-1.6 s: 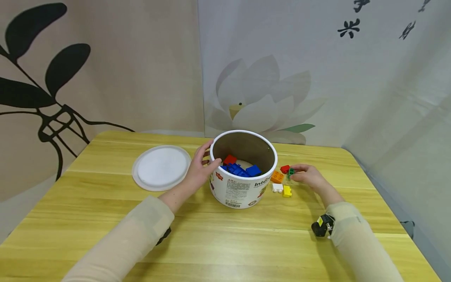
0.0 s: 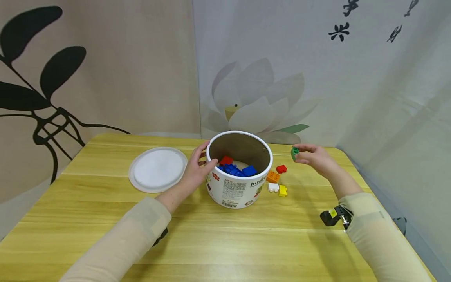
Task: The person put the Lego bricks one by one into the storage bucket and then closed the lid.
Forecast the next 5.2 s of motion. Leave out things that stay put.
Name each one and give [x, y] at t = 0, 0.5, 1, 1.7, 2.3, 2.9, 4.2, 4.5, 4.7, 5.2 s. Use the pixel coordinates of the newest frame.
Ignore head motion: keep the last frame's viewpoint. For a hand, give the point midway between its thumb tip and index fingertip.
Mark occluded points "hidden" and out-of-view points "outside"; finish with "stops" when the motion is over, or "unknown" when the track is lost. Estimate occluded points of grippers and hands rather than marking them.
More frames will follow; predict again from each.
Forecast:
green Lego brick: [295, 154] [289, 146] [272, 143] hidden hidden hidden hidden hidden hidden hidden
yellow Lego brick: [283, 190] [283, 190] [283, 190] [283, 190] [283, 190] [283, 190] [288, 186] [289, 180] [291, 175] [290, 161]
right hand: [290, 151] [284, 144] [267, 142] [264, 143] [278, 161] [279, 185] [282, 183] [284, 177] [285, 171] [286, 159]

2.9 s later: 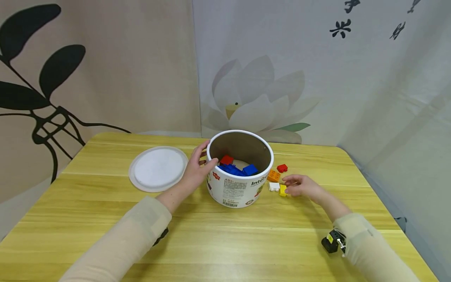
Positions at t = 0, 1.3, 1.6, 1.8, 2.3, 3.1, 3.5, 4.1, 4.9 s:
yellow Lego brick: [283, 190] [288, 186] [290, 180] [291, 175] [290, 161] [274, 146] [266, 145] [237, 166] [237, 166]
right hand: [279, 185] [282, 183] [284, 177] [285, 171] [286, 158] [270, 143] [262, 142] [271, 139] [277, 164]

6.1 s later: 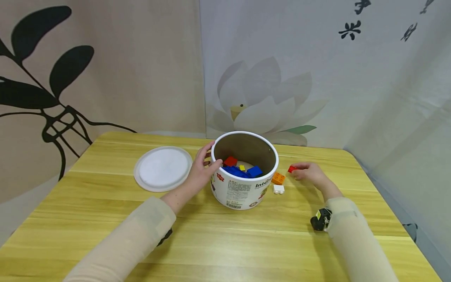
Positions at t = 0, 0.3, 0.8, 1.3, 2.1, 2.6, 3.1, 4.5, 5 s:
small red Lego brick: [291, 169] [294, 164] [297, 157] [297, 149] [281, 143] [266, 146] hidden hidden hidden
orange Lego brick: [278, 179] [278, 179] [278, 179] [278, 179] [278, 179] [278, 179] [278, 179] [279, 178] [287, 172]
right hand: [287, 169] [290, 164] [292, 156] [292, 147] [277, 141] [264, 144] [279, 140] [275, 176] [285, 171]

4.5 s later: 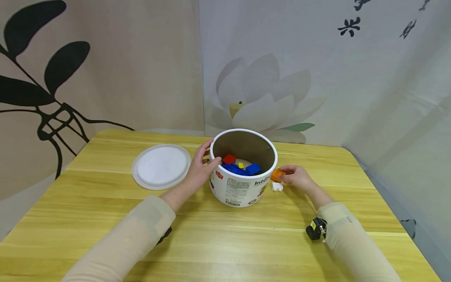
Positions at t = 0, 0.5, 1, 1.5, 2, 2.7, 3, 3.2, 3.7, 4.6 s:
orange Lego brick: [278, 175] [286, 170] [296, 162] [298, 153] [290, 145] [269, 142] [261, 144] [254, 162] hidden hidden
right hand: [274, 174] [284, 168] [294, 160] [296, 152] [289, 144] [268, 141] [260, 143] [260, 143] [279, 144] [272, 186]

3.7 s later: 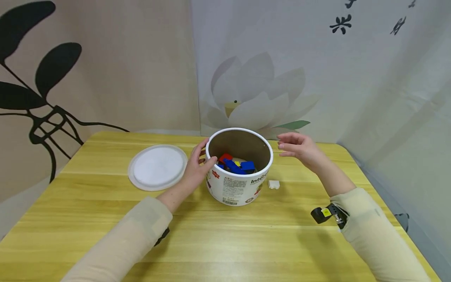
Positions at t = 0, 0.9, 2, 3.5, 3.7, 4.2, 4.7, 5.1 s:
white Lego brick: [274, 184] [274, 184] [281, 178] [287, 144] [285, 139] [273, 134] [258, 141] [256, 144]
right hand: [273, 142] [269, 184] [275, 178] [282, 145] [279, 141] [268, 136] [255, 142] [253, 144]

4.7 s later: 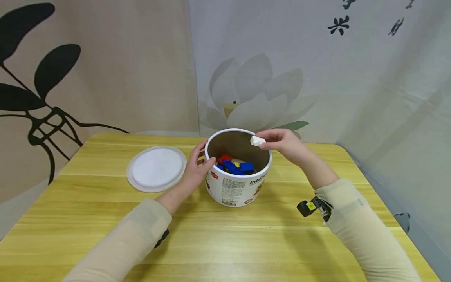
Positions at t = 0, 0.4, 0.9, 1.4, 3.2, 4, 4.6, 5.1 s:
white Lego brick: [257, 141] [256, 143] [235, 163] stops
round white bucket lid: [157, 168] [157, 168] [157, 168] [157, 168] [151, 174] [133, 162] [161, 144] [192, 132]
right hand: [254, 142] [253, 144] [255, 143] [240, 131] [176, 165] [162, 152] [192, 132] [222, 125]

